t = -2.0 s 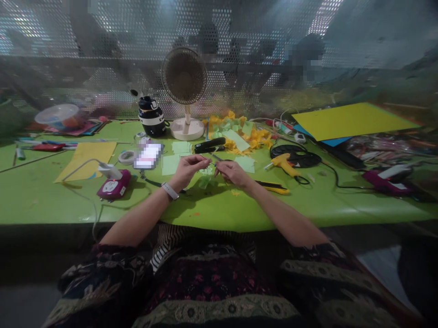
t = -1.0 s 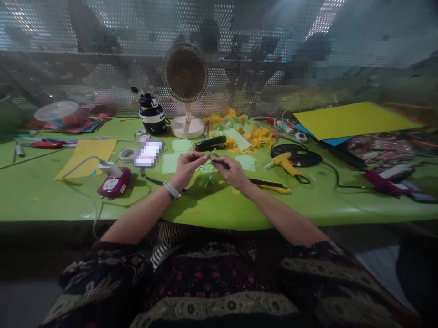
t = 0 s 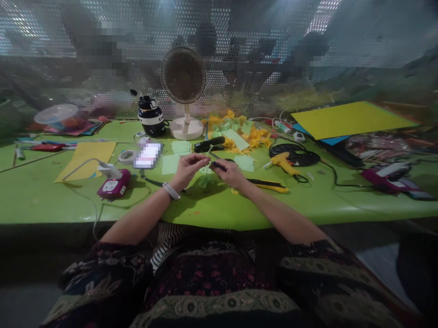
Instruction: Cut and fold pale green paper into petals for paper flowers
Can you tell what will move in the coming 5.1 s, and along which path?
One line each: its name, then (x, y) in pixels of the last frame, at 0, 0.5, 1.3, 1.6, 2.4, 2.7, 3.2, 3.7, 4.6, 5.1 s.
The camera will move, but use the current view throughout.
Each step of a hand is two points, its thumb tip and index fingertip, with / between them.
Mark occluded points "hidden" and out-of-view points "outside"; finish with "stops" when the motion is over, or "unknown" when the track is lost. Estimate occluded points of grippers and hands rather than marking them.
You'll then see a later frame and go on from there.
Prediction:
left hand: (210, 160)/(207, 160) (209, 159)/(206, 159) (209, 158)/(206, 159) (208, 159)/(207, 154) (210, 158)/(207, 159) (209, 157)/(206, 159) (211, 159)/(208, 160) (211, 160)/(209, 159) (202, 161)/(207, 159) (205, 161)/(208, 161)
right hand: (209, 167)/(212, 171) (210, 169)/(213, 172) (213, 163)/(212, 169) stops

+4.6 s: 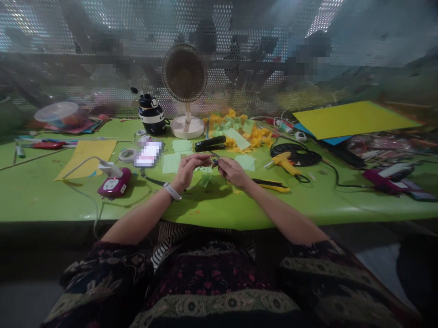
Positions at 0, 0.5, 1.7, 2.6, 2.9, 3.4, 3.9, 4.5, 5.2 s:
left hand: (203, 160)/(208, 158) (207, 160)/(209, 160) (212, 163)/(210, 162) (212, 160)/(205, 162) stops
right hand: (217, 159)/(215, 168) (216, 160)/(214, 169) (216, 161)/(214, 170) (211, 170)/(213, 166) stops

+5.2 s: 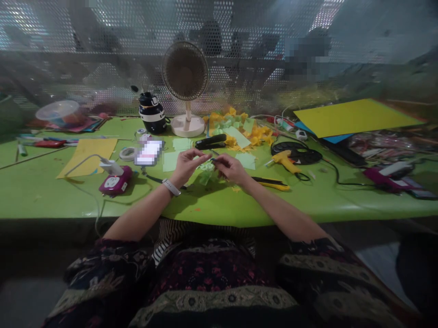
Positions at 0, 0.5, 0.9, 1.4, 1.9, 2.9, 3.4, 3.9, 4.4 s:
small pale green paper petal: (211, 158) (210, 156) (211, 156) (211, 158) (210, 158) (209, 153) (204, 149) (207, 152) (211, 161)
left hand: (211, 157)/(204, 158) (210, 156)/(206, 157) (211, 158)/(207, 156) (211, 159)/(208, 157) (212, 159)/(208, 158) (208, 154)/(204, 153) (205, 150)/(202, 150) (207, 153)/(205, 153) (212, 163)/(211, 162)
right hand: (212, 165)/(213, 164) (212, 165)/(214, 165) (215, 162)/(214, 162) (215, 162)/(214, 165) (212, 166)/(213, 164) (213, 165)/(214, 162) (213, 164)/(215, 162) (221, 163)/(222, 163) (216, 159)/(210, 154)

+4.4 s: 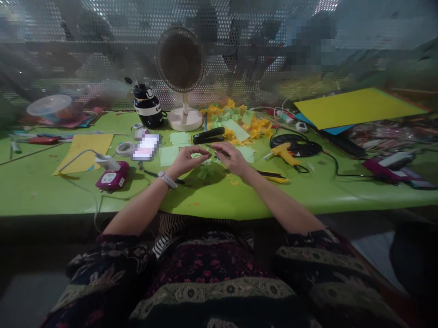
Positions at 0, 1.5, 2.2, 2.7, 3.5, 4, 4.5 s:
small pale green paper petal: (209, 155) (206, 162) (203, 164) (197, 148) (199, 150) stops
left hand: (210, 156)/(209, 156) (206, 161)/(202, 164) (198, 166)/(201, 166) (198, 148)/(194, 147) (200, 151)/(195, 149) (200, 153)/(194, 147) (199, 157)/(199, 154)
right hand: (215, 153)/(208, 147) (216, 162)/(214, 164) (223, 153)/(221, 154) (258, 129)/(256, 128) (279, 156)/(283, 149) unknown

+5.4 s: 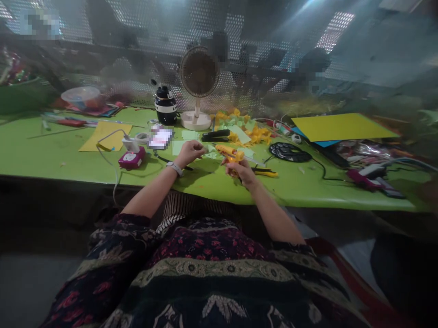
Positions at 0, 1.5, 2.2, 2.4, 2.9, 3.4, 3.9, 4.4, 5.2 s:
small pale green paper petal: (207, 150) (211, 152) (208, 152) (208, 152) (208, 152) (209, 152) (206, 152) (208, 153) (213, 158)
yellow hot glue gun: (231, 156) (231, 157) (236, 157) (263, 150) (286, 153) (284, 158) stops
left hand: (209, 152)/(203, 153) (213, 154)/(207, 154) (213, 153)/(205, 153) (212, 153)/(204, 153) (211, 154)/(203, 153) (212, 152)/(204, 153) (211, 152)/(203, 153) (210, 155)/(204, 156) (216, 160)/(209, 158)
right hand: (225, 165)/(225, 164) (218, 162)/(224, 166) (226, 162)/(230, 161) (248, 153)/(255, 154) (279, 158)/(289, 153) (256, 150)/(255, 150) (220, 165)/(220, 164) (223, 159)/(223, 160) (219, 160)/(218, 161)

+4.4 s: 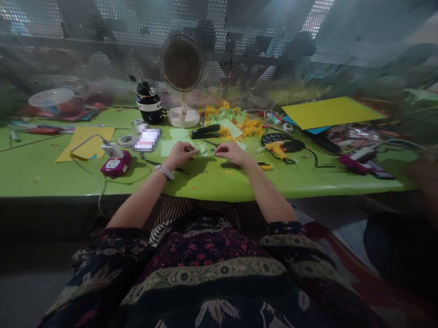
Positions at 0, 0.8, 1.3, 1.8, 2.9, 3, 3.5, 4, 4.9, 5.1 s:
small pale green paper petal: (198, 151) (203, 156) (205, 157) (206, 156) (206, 153) stops
right hand: (214, 156)/(214, 156) (210, 157)/(209, 158) (211, 158)/(210, 159) (211, 158)/(211, 159) (210, 154)/(210, 153) (210, 154)/(210, 153) (210, 153)/(210, 155) (209, 154)/(212, 155) (208, 153)/(209, 147) (208, 153)/(208, 146)

